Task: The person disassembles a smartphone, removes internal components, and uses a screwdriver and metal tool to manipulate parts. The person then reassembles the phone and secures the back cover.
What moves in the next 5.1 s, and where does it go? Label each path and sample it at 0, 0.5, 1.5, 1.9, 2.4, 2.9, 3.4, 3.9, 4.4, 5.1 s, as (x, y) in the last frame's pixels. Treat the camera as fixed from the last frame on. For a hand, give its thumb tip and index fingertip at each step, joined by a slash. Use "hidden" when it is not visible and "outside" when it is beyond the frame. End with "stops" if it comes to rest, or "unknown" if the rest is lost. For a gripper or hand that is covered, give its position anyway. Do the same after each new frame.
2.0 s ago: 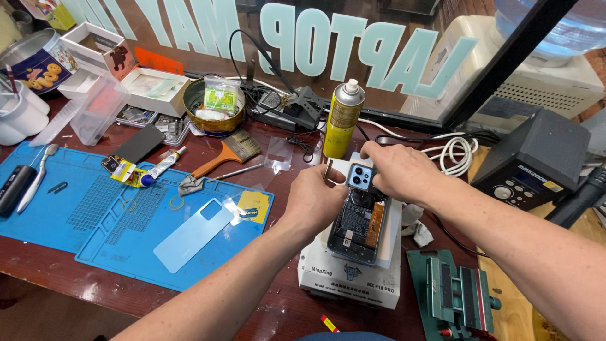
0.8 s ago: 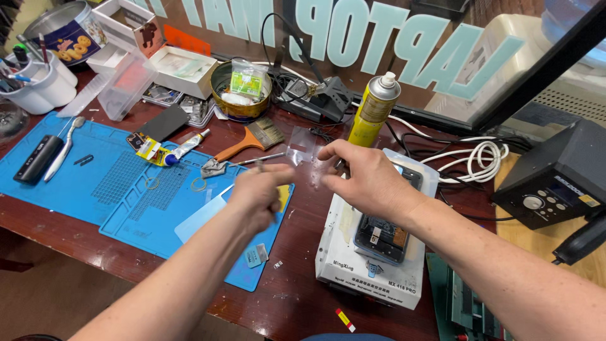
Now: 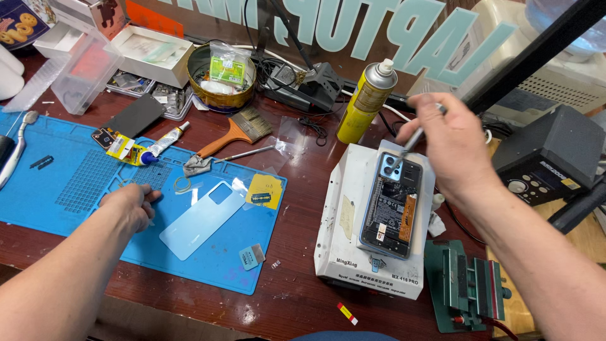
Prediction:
precision screwdriver: (419, 133) (435, 172) (483, 202) (464, 211) (470, 199) (444, 157) (442, 161) (431, 158) (419, 157) (419, 150)
flat metal pry tool: (150, 221) (303, 154) (367, 187) (396, 202) (415, 195) (357, 167) (358, 168) (361, 165) (362, 151) (366, 154)
left hand: (146, 187)/(149, 191) (325, 168)/(320, 172) (377, 196)/(381, 199) (397, 215)/(404, 212) (418, 209)/(413, 218) (374, 186)/(362, 180) (374, 187)/(362, 181) (377, 186)/(367, 178) (371, 171)/(366, 139) (380, 183)/(386, 175)
right hand: (421, 98)/(408, 103) (422, 184)/(418, 165) (500, 167)/(479, 191) (478, 174)/(456, 201) (473, 169)/(447, 183) (440, 155)/(453, 123) (433, 161)/(439, 134) (419, 164)/(415, 151) (422, 162)/(410, 150) (420, 161)/(400, 150)

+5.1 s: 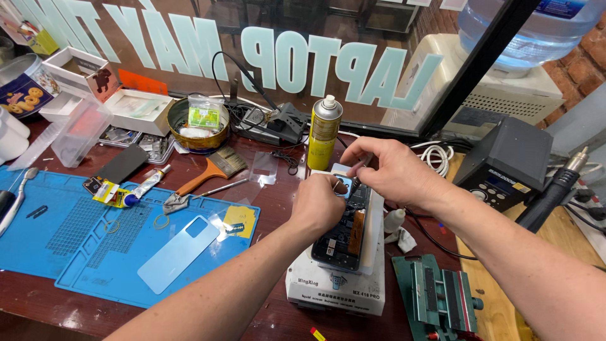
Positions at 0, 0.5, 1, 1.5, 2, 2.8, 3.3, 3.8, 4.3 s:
precision screwdriver: (360, 165) (375, 172) (387, 181) (388, 181) (396, 169) (417, 203) (428, 198) (417, 224) (413, 224)
flat metal pry tool: (323, 174) hidden hidden hidden hidden (309, 193) (333, 194) (348, 204) (365, 214)
left hand: (338, 199)/(343, 192) (342, 202)/(346, 194) (357, 216)/(358, 212) (356, 219)/(357, 212) (358, 215)/(354, 205) (326, 200)/(330, 201) (350, 208)/(354, 203) (350, 175)/(361, 178) (403, 186)/(400, 191)
right hand: (361, 174)/(345, 167) (376, 170)/(364, 163) (387, 180)/(376, 171) (390, 179)/(380, 169) (393, 160)/(391, 151) (436, 198)/(432, 200) (447, 198)/(448, 197) (420, 224)/(423, 222) (418, 231)/(418, 228)

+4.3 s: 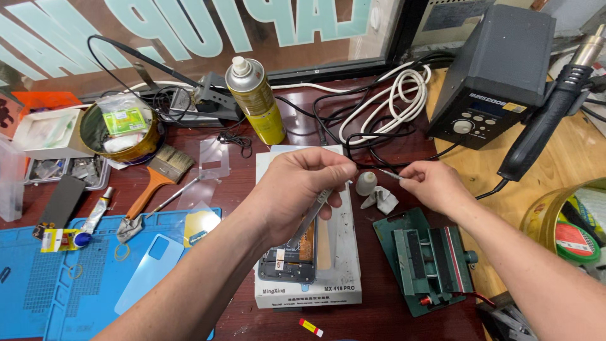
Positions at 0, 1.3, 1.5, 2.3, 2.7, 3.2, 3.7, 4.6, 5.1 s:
precision screwdriver: (398, 177) (361, 140) (364, 140) (358, 140) (230, 202) (216, 221) (204, 229) (198, 246) (198, 246)
flat metal pry tool: (311, 215) (323, 219) (320, 220) (294, 205) (224, 235) (157, 264) (105, 286) (348, 182) (356, 170)
left hand: (351, 167)/(350, 172) (364, 186)/(374, 188) (357, 187)/(368, 189) (302, 137)/(306, 133) (203, 196)/(206, 186) (102, 259)/(100, 257) (100, 240)/(107, 247) (290, 200)/(284, 181) (305, 200)/(303, 201)
right hand: (403, 185)/(404, 179) (358, 144)/(354, 138) (359, 144)/(357, 137) (363, 144)/(361, 134) (244, 189)/(248, 186) (217, 224)/(221, 220) (209, 235)/(220, 215) (351, 193)/(350, 179) (356, 181)/(354, 171)

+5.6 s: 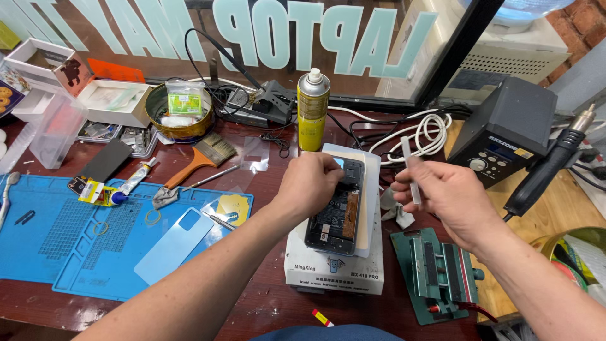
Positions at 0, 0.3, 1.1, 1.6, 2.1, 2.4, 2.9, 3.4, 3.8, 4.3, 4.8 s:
flat metal pry tool: (411, 170) (392, 178) (377, 182) (381, 190) (367, 191) (366, 193) (363, 193) (362, 191) (366, 191) (366, 192) (409, 171)
left hand: (340, 173)/(338, 172) (325, 183)/(330, 164) (339, 182)/(339, 171) (338, 174)/(337, 173) (337, 175)/(336, 174) (338, 175)/(336, 171) (351, 191)/(348, 177) (339, 186)/(350, 172) (338, 187)/(348, 174) (339, 187)/(349, 172) (340, 189)/(340, 185)
right hand: (415, 163)/(399, 179) (398, 191)/(389, 188) (385, 193)/(373, 193) (375, 193)/(373, 188) (374, 193)/(368, 189) (372, 198)/(369, 191) (370, 199)/(373, 199) (371, 195)/(373, 196) (373, 195)/(375, 195) (373, 198)/(375, 200) (402, 159)/(395, 166)

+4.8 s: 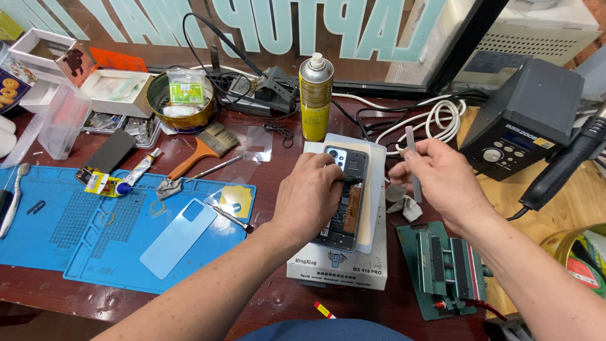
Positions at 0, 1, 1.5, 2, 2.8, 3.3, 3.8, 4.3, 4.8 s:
opened smartphone without back cover: (340, 198) (340, 198) (340, 198) (340, 198) (340, 198) (340, 198) (340, 198) (342, 201) (329, 177)
precision screwdriver: (230, 218) (230, 218) (230, 218) (230, 218) (230, 218) (232, 208) (355, 150) (402, 203) (403, 238)
flat metal pry tool: (413, 164) (386, 146) (390, 152) (403, 200) (194, 244) (152, 249) (153, 281) outside outside
left hand: (338, 183)/(340, 179) (338, 197)/(338, 190) (329, 203)/(331, 184) (316, 200)/(311, 189) (208, 252)/(208, 250) (197, 254)/(198, 250) (279, 197)/(280, 181) (373, 215)/(328, 155) (344, 195)/(315, 131)
right hand: (406, 151)/(399, 158) (397, 144)/(394, 154) (399, 149)/(395, 158) (400, 184)/(401, 192) (241, 218)/(244, 209) (242, 221)/(251, 212) (371, 148)/(376, 142) (383, 197)/(384, 207) (379, 209)/(381, 215)

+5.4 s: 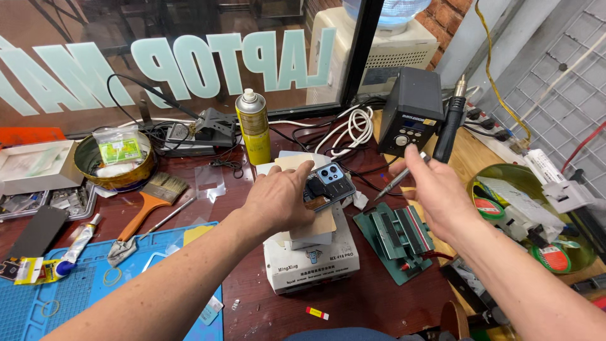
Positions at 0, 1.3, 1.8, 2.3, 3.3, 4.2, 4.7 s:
opened smartphone without back cover: (311, 190) (299, 197) stops
precision screwdriver: (399, 177) (283, 170) (260, 177) (261, 177) (265, 172) (273, 167) (263, 173)
left hand: (306, 215)/(307, 164) (262, 196)/(267, 197) stops
right hand: (410, 151)/(396, 171) (269, 170)/(272, 157) (243, 168)/(243, 160) (245, 164)/(234, 161) (251, 171)/(236, 162) (264, 167)/(250, 157) (251, 167)/(231, 158)

